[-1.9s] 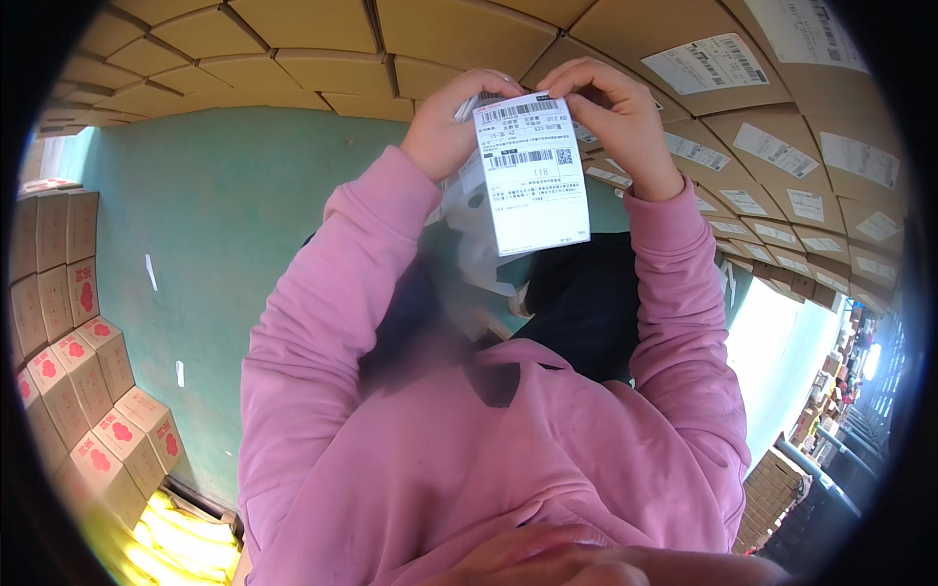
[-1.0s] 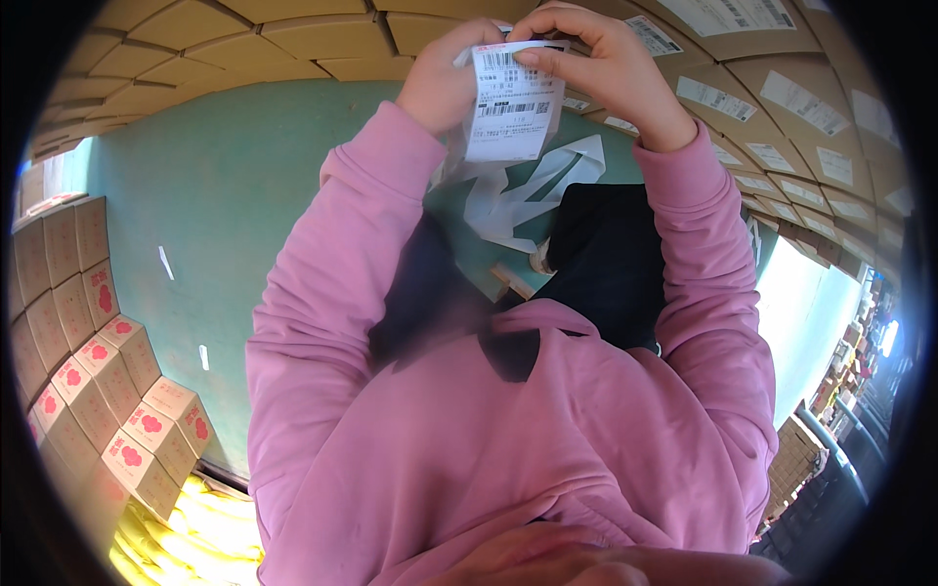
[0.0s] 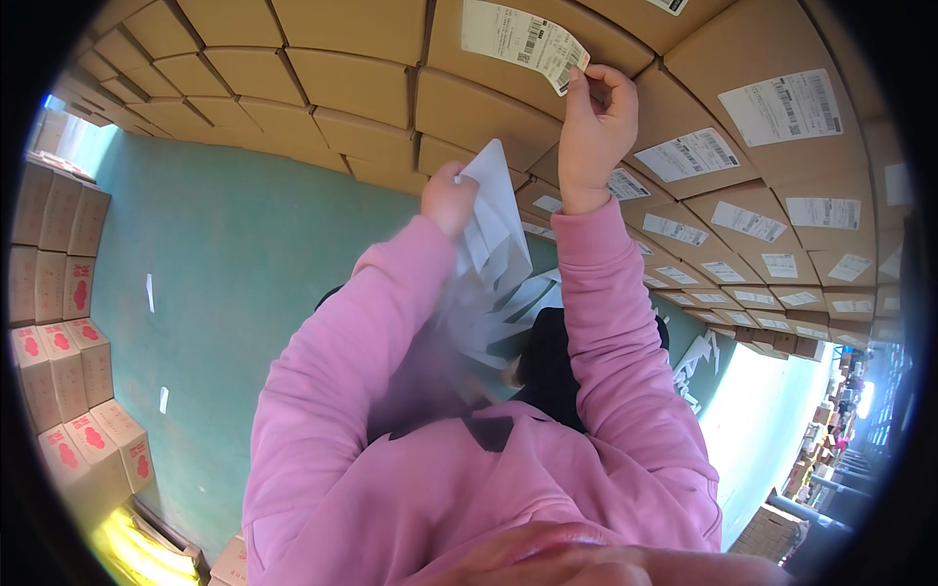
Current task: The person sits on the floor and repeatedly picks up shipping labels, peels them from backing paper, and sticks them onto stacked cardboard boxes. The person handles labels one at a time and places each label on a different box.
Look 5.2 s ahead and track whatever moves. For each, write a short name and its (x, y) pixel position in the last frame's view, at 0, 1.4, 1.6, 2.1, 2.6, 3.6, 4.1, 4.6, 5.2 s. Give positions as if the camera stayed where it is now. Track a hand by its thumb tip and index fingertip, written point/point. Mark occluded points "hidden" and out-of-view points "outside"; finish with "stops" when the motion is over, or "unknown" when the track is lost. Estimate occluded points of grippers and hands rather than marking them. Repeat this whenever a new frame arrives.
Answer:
strip of shipping labels on white backing paper: (491, 220) (514, 220) (521, 226) (525, 275) (503, 280) (487, 279) (490, 276) (491, 273) (494, 257)
white shipping label: (522, 41) (572, 63) stops
white shipping label: hidden hidden hidden (533, 231) (526, 238) (488, 126) (487, 132) (488, 130) (489, 120)
left hand: (471, 181)/(469, 174) (504, 195)/(509, 184) (515, 202)/(523, 187) (515, 202)/(522, 188) (519, 203)/(525, 199) (498, 245)/(494, 234) (496, 241)/(498, 235) stops
right hand: (570, 76)/(584, 72) (542, 195)/(532, 162) (555, 185)/(552, 174) (558, 199)/(556, 178) (536, 209)/(536, 199) (513, 144)/(522, 146) (520, 141)/(525, 148) (532, 145)/(539, 147) (485, 141)/(470, 137)

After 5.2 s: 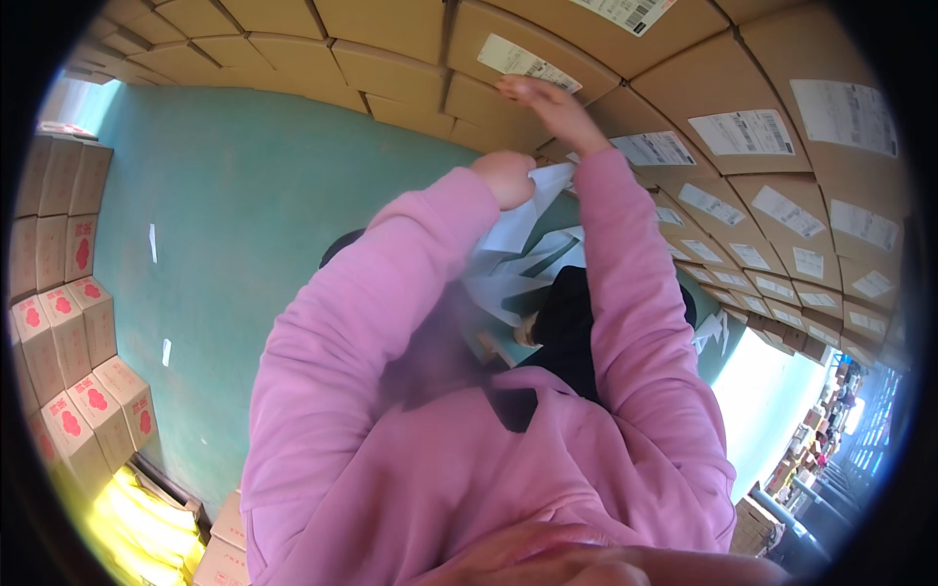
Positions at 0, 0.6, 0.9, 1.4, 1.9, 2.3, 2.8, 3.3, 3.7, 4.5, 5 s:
strip of shipping labels on white backing paper: (523, 208) (521, 202) (544, 194) (531, 261) (523, 274) (542, 177) (503, 262) (497, 267) (510, 263) (506, 225) (544, 205)
white shipping label: hidden hidden (582, 179) (549, 211) (554, 218) (703, 145) (498, 125) (501, 120) (481, 105) (503, 118) (503, 118)
left hand: (530, 186)/(527, 183) (547, 173)/(542, 165) (546, 171)/(545, 163) (547, 173)/(549, 167) (552, 180)/(551, 169) (503, 198)/(497, 189) (493, 236)/(497, 233) (499, 236)/(505, 234) (502, 238)/(509, 236) (504, 196)/(514, 191) (540, 181)/(541, 167)
right hand: (524, 84)/(506, 79) (577, 168)/(573, 157) (644, 219)/(629, 199) (571, 178)/(568, 162) (568, 188)/(564, 174) (730, 151)/(730, 145) (522, 142)/(525, 140) (524, 133)/(529, 143) (472, 114)/(468, 109) (526, 144)/(523, 144) (625, 179)/(613, 166)

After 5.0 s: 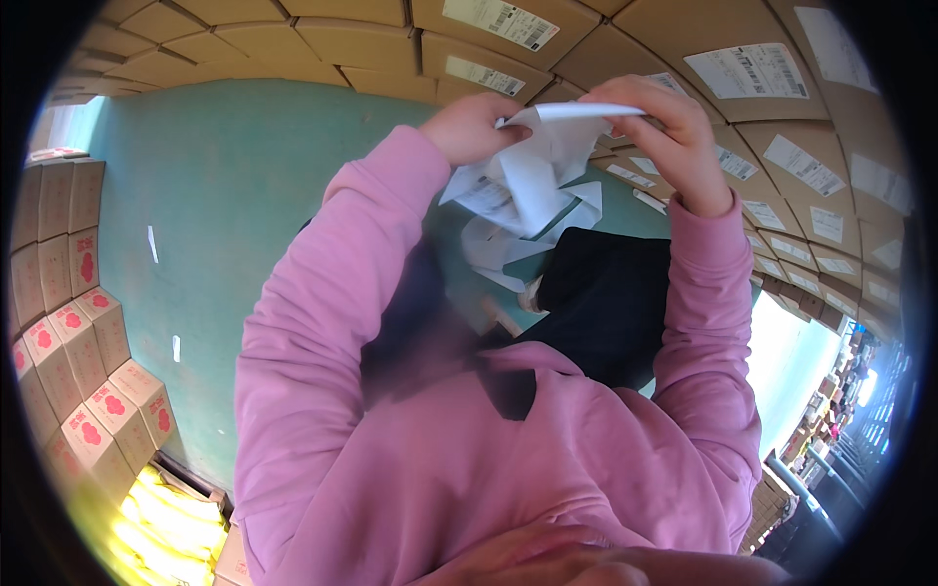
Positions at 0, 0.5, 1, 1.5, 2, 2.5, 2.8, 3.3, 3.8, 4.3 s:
strip of shipping labels on white backing paper: (528, 161) (509, 196) (504, 200) (523, 139) (507, 273) (402, 203) (403, 204) (398, 206) (399, 201) (481, 180)
white shipping label: hidden (549, 168) (547, 174) (673, 105) (462, 122) (479, 110) (476, 109) (456, 99) (469, 104) (465, 100)
left hand: (524, 135)/(525, 121) (526, 128)/(536, 122) (527, 125)/(537, 127) (498, 105)/(498, 111) (525, 255)/(517, 252) (510, 251)/(509, 245) (506, 250)/(502, 245) (503, 250)/(504, 244) (505, 241)/(503, 240) (465, 154)/(466, 158)
right hand: (614, 125)/(599, 111) (549, 135)/(542, 106) (556, 134)/(554, 118) (739, 133)/(733, 112) (497, 123)/(498, 119) (501, 118)/(507, 118) (498, 114)/(502, 117) (446, 106)/(445, 102) (481, 122)/(483, 112) (479, 135)/(479, 139)

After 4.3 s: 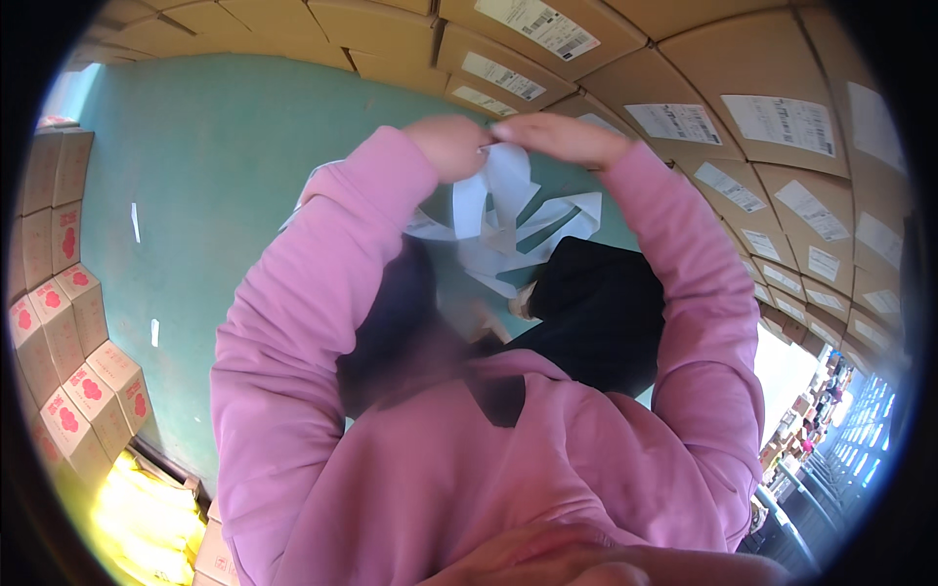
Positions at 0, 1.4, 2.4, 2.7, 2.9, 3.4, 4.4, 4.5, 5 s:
strip of shipping labels on white backing paper: (491, 188) (480, 219) (482, 228) (486, 228) (486, 229) (484, 237) (495, 233) (496, 231) (508, 210)
white shipping label: hidden (524, 196) outside outside outside outside outside outside outside
left hand: (478, 159)/(476, 162) (536, 160)/(541, 156) (490, 186)/(488, 176) (492, 189)/(490, 181) (491, 184)/(490, 177) (487, 194)/(488, 184) (488, 201)/(496, 198) (490, 201)/(498, 196) (486, 196)/(487, 194)
right hand: (496, 142)/(492, 143) (548, 157)/(546, 142) outside outside outside outside/(416, 7) (387, 15)/outside (375, 19)/outside outside

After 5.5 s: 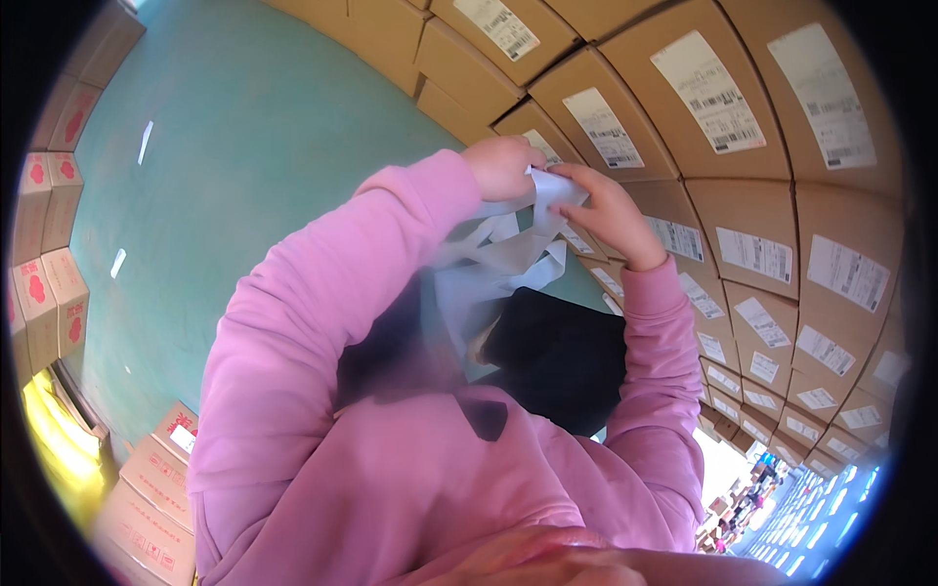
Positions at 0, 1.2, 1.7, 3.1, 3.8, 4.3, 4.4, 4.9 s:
strip of shipping labels on white backing paper: (531, 220) (528, 261) (539, 237) (545, 221) (540, 218) (549, 253) (551, 244) (557, 247)
white shipping label: hidden hidden hidden hidden (742, 330) (660, 268) (648, 251) (639, 235)
left hand: (528, 180)/(538, 176) (569, 214)/(576, 220) (574, 181)/(580, 192) (559, 132)/(577, 159) (523, 128)/(547, 108) (590, 173)/(590, 182) (595, 213)/(593, 186) (587, 219)/(604, 178)
right hand: (560, 201)/(555, 173) (587, 233)/(579, 216) (605, 211)/(590, 187) (662, 233)/(633, 228) (771, 283)/(767, 260) (668, 218)/(650, 211) (668, 210)/(651, 203) (651, 192)/(631, 186)

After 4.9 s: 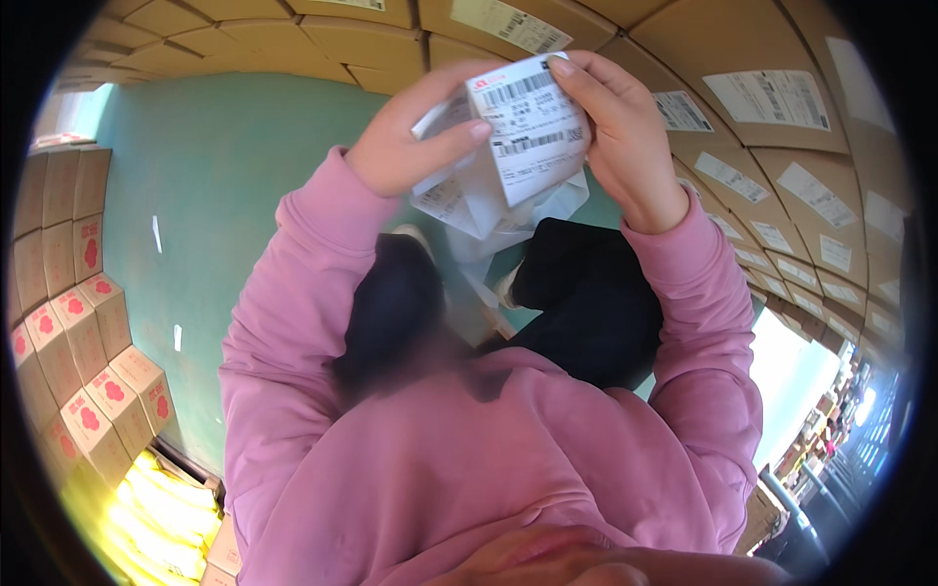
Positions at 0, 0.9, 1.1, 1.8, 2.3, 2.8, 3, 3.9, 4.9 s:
strip of shipping labels on white backing paper: (472, 183) (448, 224) (447, 231) (369, 107) (353, 55) (366, 55) (361, 65) (356, 67) (345, 48)
white shipping label: (529, 127) (476, 175) (465, 184) hidden hidden hidden hidden hidden hidden
left hand: (489, 135)/(504, 77) (496, 128)/(508, 111) (480, 122)/(493, 104) (282, 68)/(289, 61) (316, 42)/(315, 27) (347, 28)/(348, 11) (342, 31)/(340, 16) (330, 33)/(332, 21) (356, 37)/(362, 19)
right hand: (565, 63)/(540, 68) (499, 136)/(510, 101) (486, 130)/(493, 102) (628, 19)/(635, 1) outside outside outside outside outside

